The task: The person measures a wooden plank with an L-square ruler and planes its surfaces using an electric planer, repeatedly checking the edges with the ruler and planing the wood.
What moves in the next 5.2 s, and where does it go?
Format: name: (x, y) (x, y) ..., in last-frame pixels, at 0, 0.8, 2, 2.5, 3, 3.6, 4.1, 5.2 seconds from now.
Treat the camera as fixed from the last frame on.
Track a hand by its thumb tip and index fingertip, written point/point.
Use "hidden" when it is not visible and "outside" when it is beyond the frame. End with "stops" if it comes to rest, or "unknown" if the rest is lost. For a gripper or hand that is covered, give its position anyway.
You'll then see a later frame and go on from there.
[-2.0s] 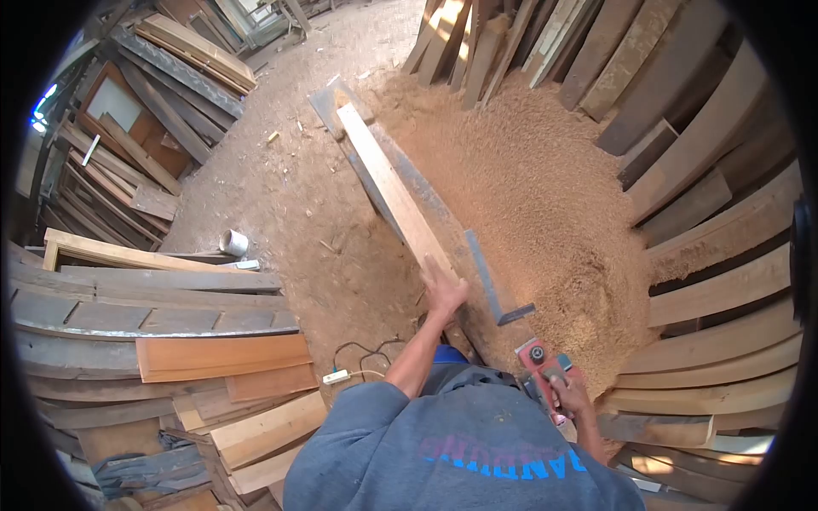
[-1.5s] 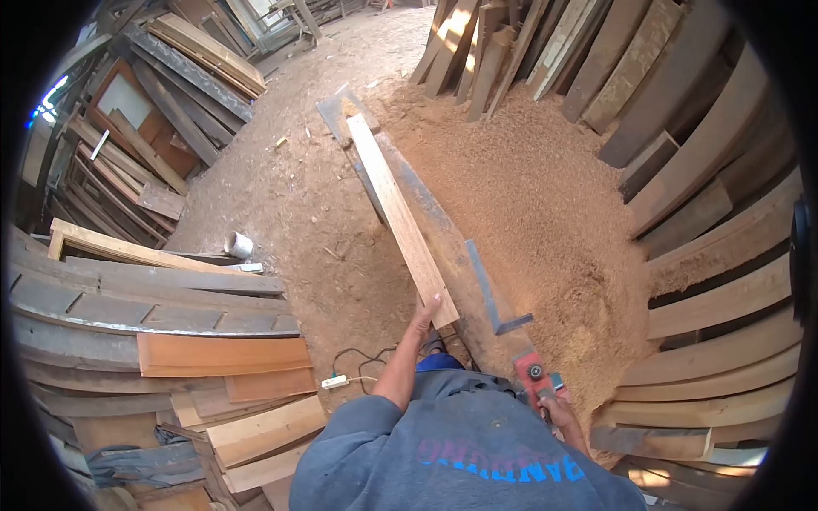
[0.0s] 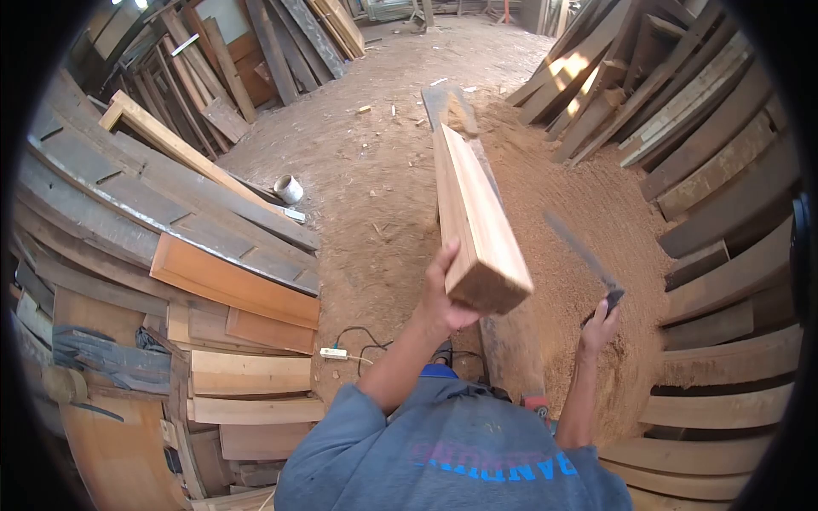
light wooden plank: (476, 217) (479, 264) (454, 272) (462, 280) (461, 277) (463, 277) (465, 277) (442, 263)
metal L-square ruler: (588, 258) (456, 223) (557, 257) (515, 297) (500, 296) (500, 294) (501, 294) (468, 214)
left hand: (453, 242)/(492, 240) (467, 371)/(480, 352) (433, 293)/(434, 271) (431, 321)/(429, 299) (435, 311)/(431, 284) (434, 311)/(436, 281) (434, 310)/(436, 279) (412, 313)/(439, 321)
right hand: (604, 301)/(604, 299) (496, 245)/(492, 238) (588, 299)/(584, 300) (546, 329)/(542, 331) (535, 327)/(531, 330) (530, 328)/(526, 331) (528, 329)/(525, 332) (478, 262)/(476, 255)

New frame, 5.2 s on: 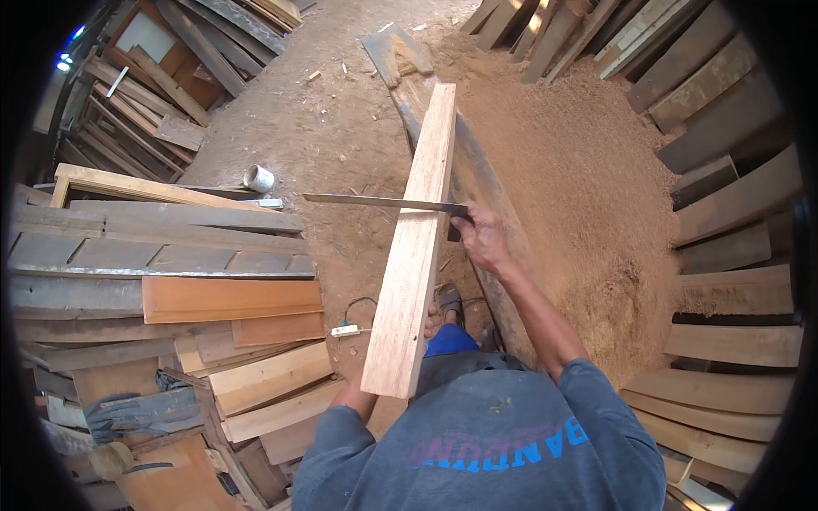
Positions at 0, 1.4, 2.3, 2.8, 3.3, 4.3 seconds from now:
light wooden plank: (418, 230) (413, 210) (421, 113) (446, 197) (466, 139) (462, 176)
metal L-square ruler: (403, 203) (537, 267) stops
left hand: (397, 295)/(430, 295) (397, 264)/(443, 262) (432, 308)/(425, 279) (432, 281)/(469, 275) (435, 183)/(484, 157) (469, 249)/(494, 248)
right hand: (457, 222)/(454, 214) (507, 269)/(516, 230) (404, 106)/(419, 100) (458, 223)/(462, 210) (470, 239)/(539, 148) (493, 333)/(526, 272)

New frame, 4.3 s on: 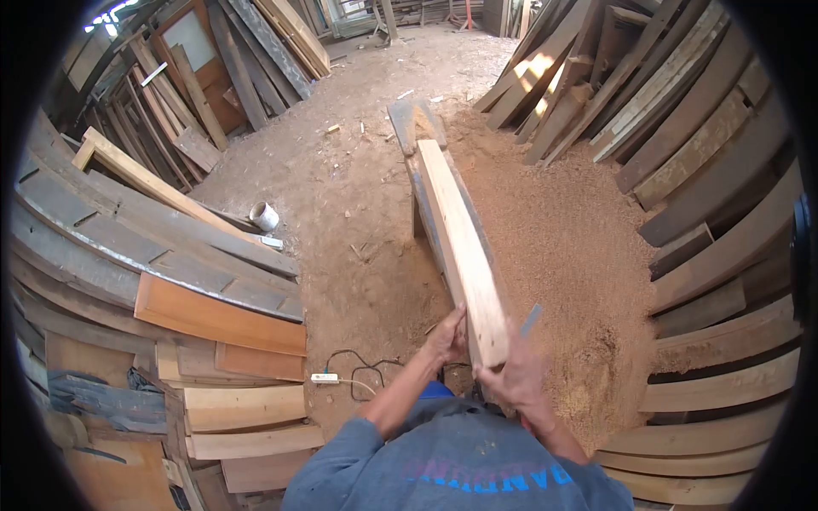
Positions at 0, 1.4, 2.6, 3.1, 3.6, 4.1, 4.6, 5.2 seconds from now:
light wooden plank: (461, 243) (454, 226) (452, 235) stops
red electric planer: hidden (537, 433) (489, 343) (453, 259) (431, 184) (470, 312) (474, 332) (426, 169)
left hand: (462, 303)/(484, 306) (483, 282)/(444, 261) (466, 401)/(465, 392) (475, 403)/(483, 399) (418, 331)/(416, 329) (431, 393)/(429, 390) (439, 399)/(437, 392) (442, 287)/(435, 288)
right hand: (479, 372)/(511, 322) (540, 450)/(541, 449) (499, 352)/(493, 359) (458, 254)/(456, 266) (437, 167)/(431, 176) (473, 312)/(471, 321) (474, 340)/(473, 344) (427, 155)/(426, 170)

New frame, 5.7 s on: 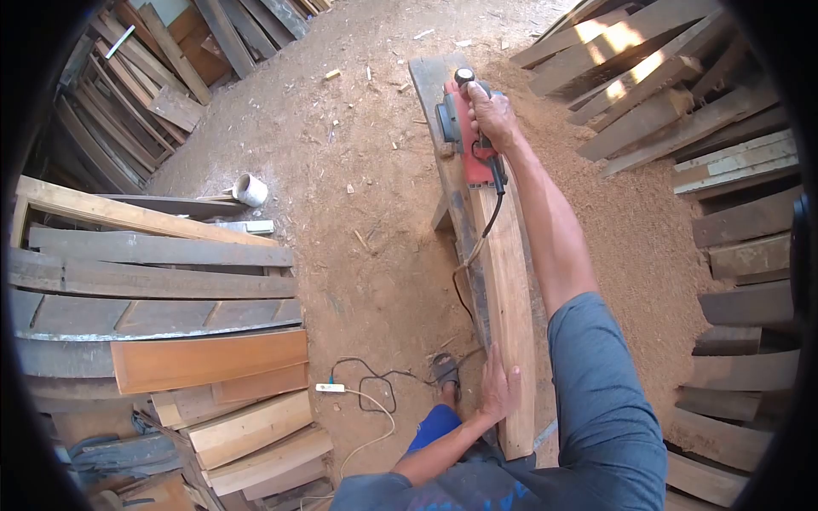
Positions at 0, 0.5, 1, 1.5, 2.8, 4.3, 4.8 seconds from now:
light wooden plank: (504, 268) (518, 368) (525, 361) (525, 361) (515, 299) (562, 483) (562, 483)
red electric planer: (469, 130) (507, 273) (524, 468) (519, 455) (484, 155) (528, 425) (523, 331)
left hand: (518, 370)/(493, 348) (511, 409)/(493, 382) (486, 482)/(482, 465) (491, 497)/(507, 485) (518, 377)/(493, 352) (488, 472)/(497, 461) (477, 417)/(479, 405)
right hand: (469, 91)/(468, 114) (516, 246)/(504, 249) (525, 480)/(522, 472) (518, 469)/(516, 458) (486, 111)/(481, 127) (530, 431)/(525, 413) (528, 323)/(518, 318)

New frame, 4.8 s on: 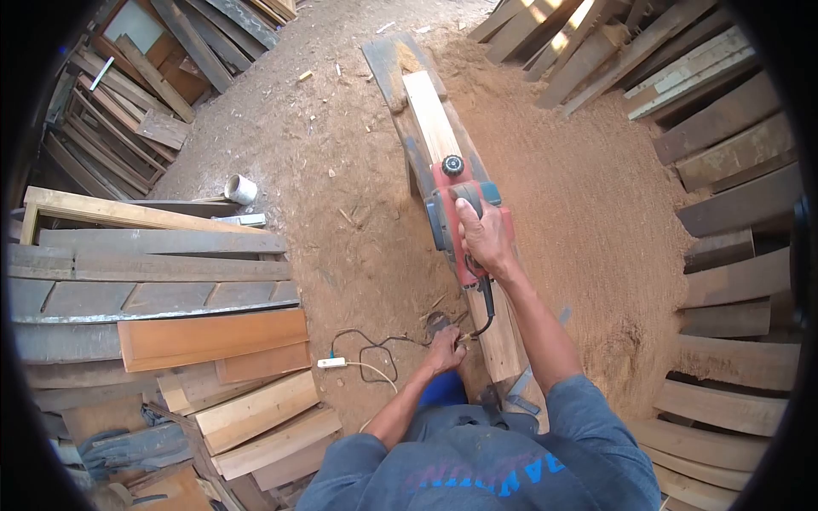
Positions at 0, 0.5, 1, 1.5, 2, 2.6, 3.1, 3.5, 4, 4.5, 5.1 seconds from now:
light wooden plank: (481, 287) (461, 200) (445, 159) (460, 192) (464, 221) (464, 221) (464, 221) (464, 221) (464, 221) (464, 221) (469, 207)
metal L-square ruler: (521, 382) (521, 382) (521, 382) (521, 382) (521, 382) (521, 382) (541, 361) (592, 390) (595, 392) (547, 355) (472, 242)
red electric planer: (464, 217) (433, 133) (410, 74) (499, 158) (591, 390) (556, 465) (559, 465) (558, 456) stops
left hand: (461, 347)/(461, 334) (472, 275)/(453, 263) (478, 256)/(451, 242) (482, 265)/(458, 246) (466, 354)/(458, 321) (506, 411)/(519, 389) (524, 407)/(532, 401) (590, 393)/(598, 379) (549, 368)/(540, 365) (488, 353)/(481, 349) (405, 276)/(405, 270)
right hand: (461, 201)/(460, 211) (430, 109)/(428, 122) (405, 46)/(409, 67) (516, 132)/(506, 144) (595, 386)/(592, 378) (557, 468)/(553, 468) (558, 473)/(556, 478) (558, 466)/(554, 468) (558, 455)/(558, 448) (531, 353)/(520, 338) (486, 384)/(523, 349)

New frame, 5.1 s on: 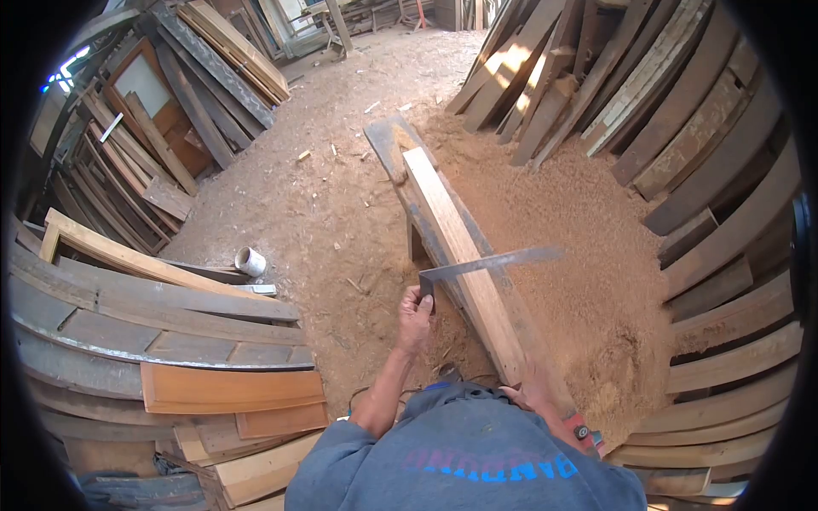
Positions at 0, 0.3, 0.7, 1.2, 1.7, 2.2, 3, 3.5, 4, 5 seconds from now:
light wooden plank: (467, 255) (474, 255) (472, 230) (464, 227) (454, 235) (455, 231) (455, 227) (460, 216) (474, 189) (468, 220)
metal L-square ruler: (476, 264) (459, 241) (474, 187) (467, 173) (444, 157) (440, 153) (434, 147) (433, 146) (380, 174) (480, 171)
left hand: (430, 297)/(429, 292) (411, 282)/(410, 277) (429, 225)/(429, 220) (427, 211)/(429, 207) (408, 182)/(409, 180) (407, 176)/(409, 174) (405, 168)/(406, 165) (405, 166)/(406, 164) (377, 212)/(377, 212) (437, 214)/(436, 211)
right hand: (505, 390)/(530, 356) (515, 380)/(540, 347) (495, 322)/(542, 267) (468, 307)/(522, 239) (445, 329)/(502, 262) (439, 321)/(504, 253) (454, 335)/(520, 250) (466, 269)/(532, 215) (450, 185)/(534, 115) (473, 277)/(529, 200)

